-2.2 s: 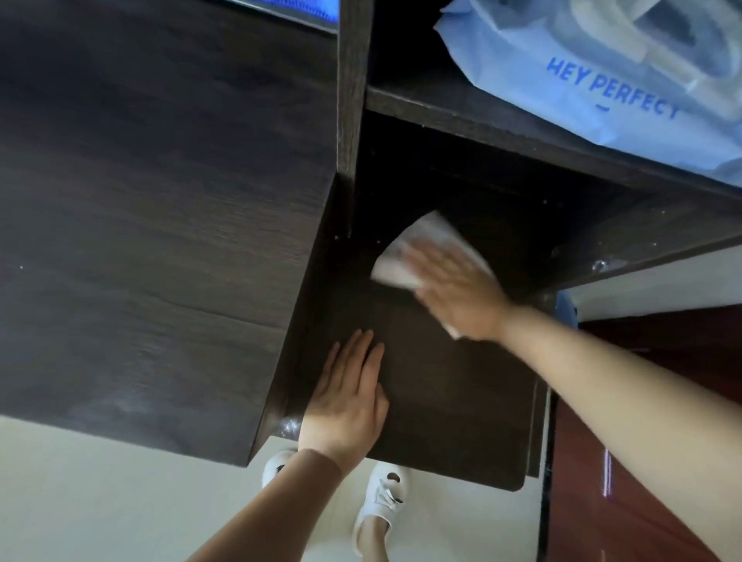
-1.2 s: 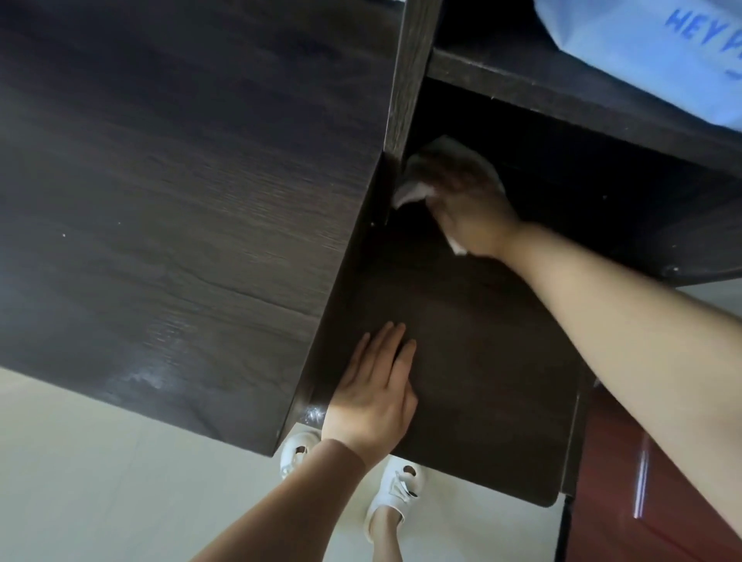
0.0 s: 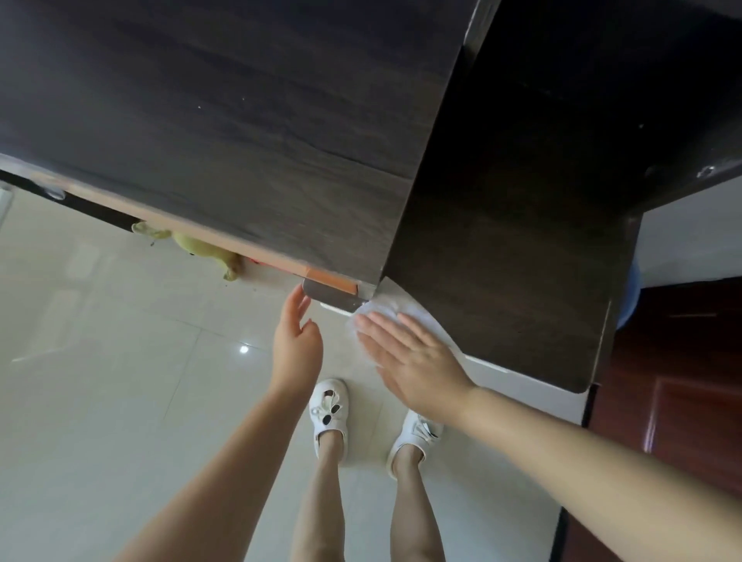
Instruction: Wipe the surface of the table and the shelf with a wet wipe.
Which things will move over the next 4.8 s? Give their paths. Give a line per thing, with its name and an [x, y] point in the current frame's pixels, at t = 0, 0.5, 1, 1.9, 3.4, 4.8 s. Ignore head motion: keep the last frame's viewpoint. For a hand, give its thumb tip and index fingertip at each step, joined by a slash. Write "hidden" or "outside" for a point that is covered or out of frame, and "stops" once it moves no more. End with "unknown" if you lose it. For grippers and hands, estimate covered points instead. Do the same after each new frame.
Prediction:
white wet wipe: [394, 307] [318, 298] [454, 268] [509, 180] [565, 231] [565, 283]
left hand: [303, 328]/[303, 284] [276, 327]/[272, 294] [421, 323]/[428, 294] [430, 276]/[426, 249] [432, 278]/[427, 257] [431, 281]/[429, 263]
right hand: [379, 355]/[363, 326] [319, 334]/[305, 300] [430, 316]/[432, 274] [482, 211]/[491, 169] [615, 215]/[601, 202] [563, 342]/[562, 290]

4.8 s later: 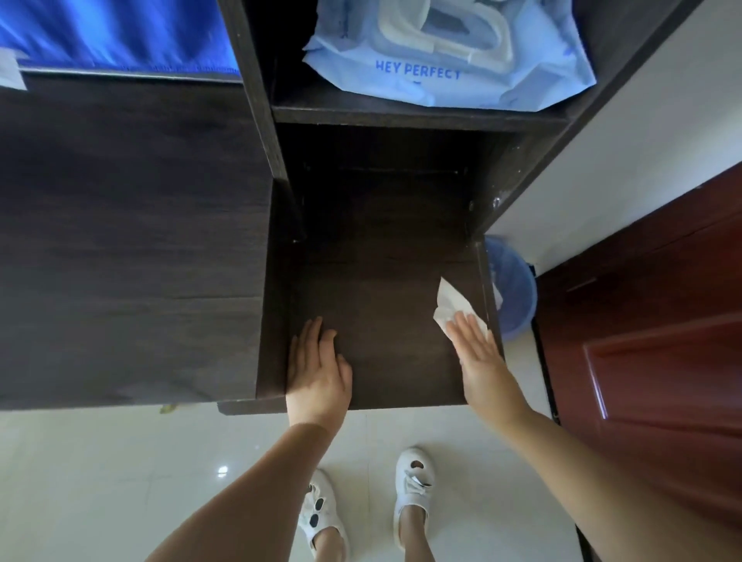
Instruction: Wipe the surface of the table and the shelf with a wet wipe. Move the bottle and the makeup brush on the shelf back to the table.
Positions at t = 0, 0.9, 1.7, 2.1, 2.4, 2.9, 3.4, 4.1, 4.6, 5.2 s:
white wet wipe: [456, 307] [696, 376] [534, 267] [492, 291] [492, 294] [492, 294] [492, 294] hidden hidden hidden
left hand: [336, 355]/[331, 337] [594, 270]/[593, 236] [534, 314]/[526, 295] [488, 375]/[476, 347] [496, 341]/[485, 317] [646, 269]/[607, 240] [679, 202]/[582, 77] unknown
right hand: [468, 361]/[447, 319] outside [566, 271]/[553, 251] [477, 310]/[474, 289] [514, 292]/[511, 273] [695, 213]/[683, 170] outside unknown

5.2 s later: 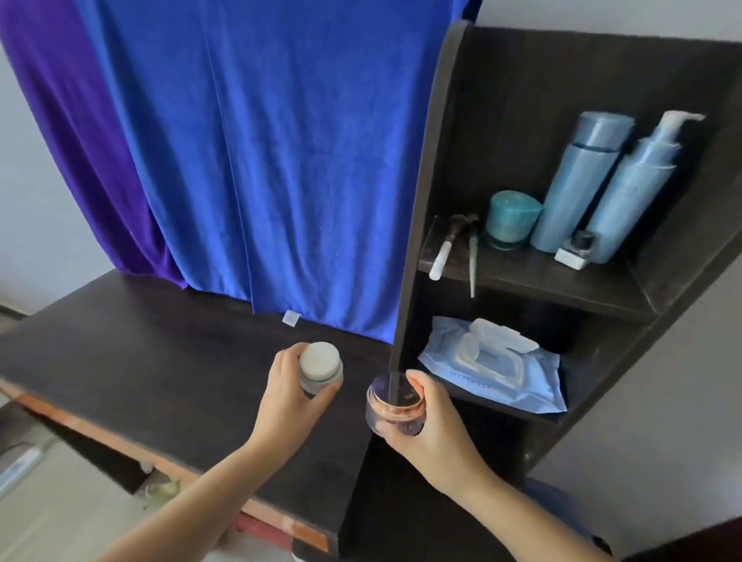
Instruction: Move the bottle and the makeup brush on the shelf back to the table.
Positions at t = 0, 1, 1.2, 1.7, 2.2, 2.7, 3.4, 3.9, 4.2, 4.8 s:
small white cream jar: [320, 367] [316, 339] hidden hidden hidden hidden [317, 344] stops
rose-gold cosmetic jar: [395, 404] [360, 360] stops
teal round jar: [511, 219] [511, 219] [511, 219] [511, 219] [522, 213] [423, 274] [301, 372] hidden hidden hidden
small square bottle with black cap: [576, 250] [576, 250] [576, 250] [576, 250] [575, 250] [516, 304] [338, 389] stops
white-handled makeup brush: [448, 247] [448, 247] [448, 247] [448, 247] [448, 247] [448, 247] [448, 247] [448, 247] [455, 238] [469, 221]
green-handled makeup brush: [473, 260] [473, 260] [473, 260] [473, 260] [473, 260] [473, 260] [473, 260] [473, 260] [473, 260] [515, 255]
left hand: [338, 384]/[317, 348] [321, 336]/[311, 306] [329, 301]/[321, 271] [536, 202]/[513, 155] [528, 238]/[508, 186] [433, 319]/[432, 225] [302, 390]/[303, 350] [330, 299]/[335, 272] [461, 222]/[472, 198] [458, 240]/[451, 236]
right hand: [373, 429]/[395, 377] [328, 349]/[377, 325] [327, 323]/[356, 293] [588, 249]/[613, 233] [565, 252]/[595, 248] [491, 317]/[524, 292] [327, 392]/[344, 387] [372, 335]/[373, 315] [516, 210]/[518, 219] [505, 238]/[521, 260]

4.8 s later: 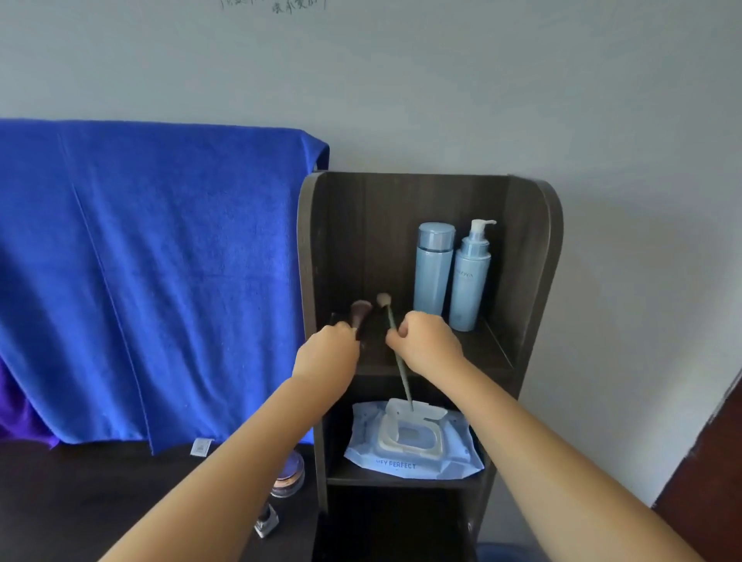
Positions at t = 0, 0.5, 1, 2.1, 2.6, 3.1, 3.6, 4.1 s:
white-handled makeup brush: [356, 320] [169, 414] [126, 478] hidden hidden hidden [129, 485] [129, 485]
green-handled makeup brush: [395, 346] [190, 446] [135, 494] hidden hidden hidden [8, 461] [8, 461]
tall blue capped bottle: [432, 270] [432, 270] [432, 270] [432, 270] [434, 264] [420, 266] [159, 359] [54, 447]
blue pump bottle: [470, 282] [470, 282] [470, 282] [470, 282] [469, 277] [474, 289] [254, 369] [98, 449]
left hand: [349, 339]/[344, 336] [176, 427]/[173, 435] [129, 481]/[120, 494] [304, 356]/[289, 347] [444, 288]/[420, 260] [429, 293]/[409, 259] [159, 405]/[143, 347] [47, 476]/[56, 436]
right hand: [389, 329]/[404, 346] [211, 427]/[218, 442] [163, 485]/[169, 495] [340, 334]/[341, 340] [455, 288]/[495, 266] [457, 297]/[483, 281] [240, 385]/[265, 356] [75, 473]/[96, 445]

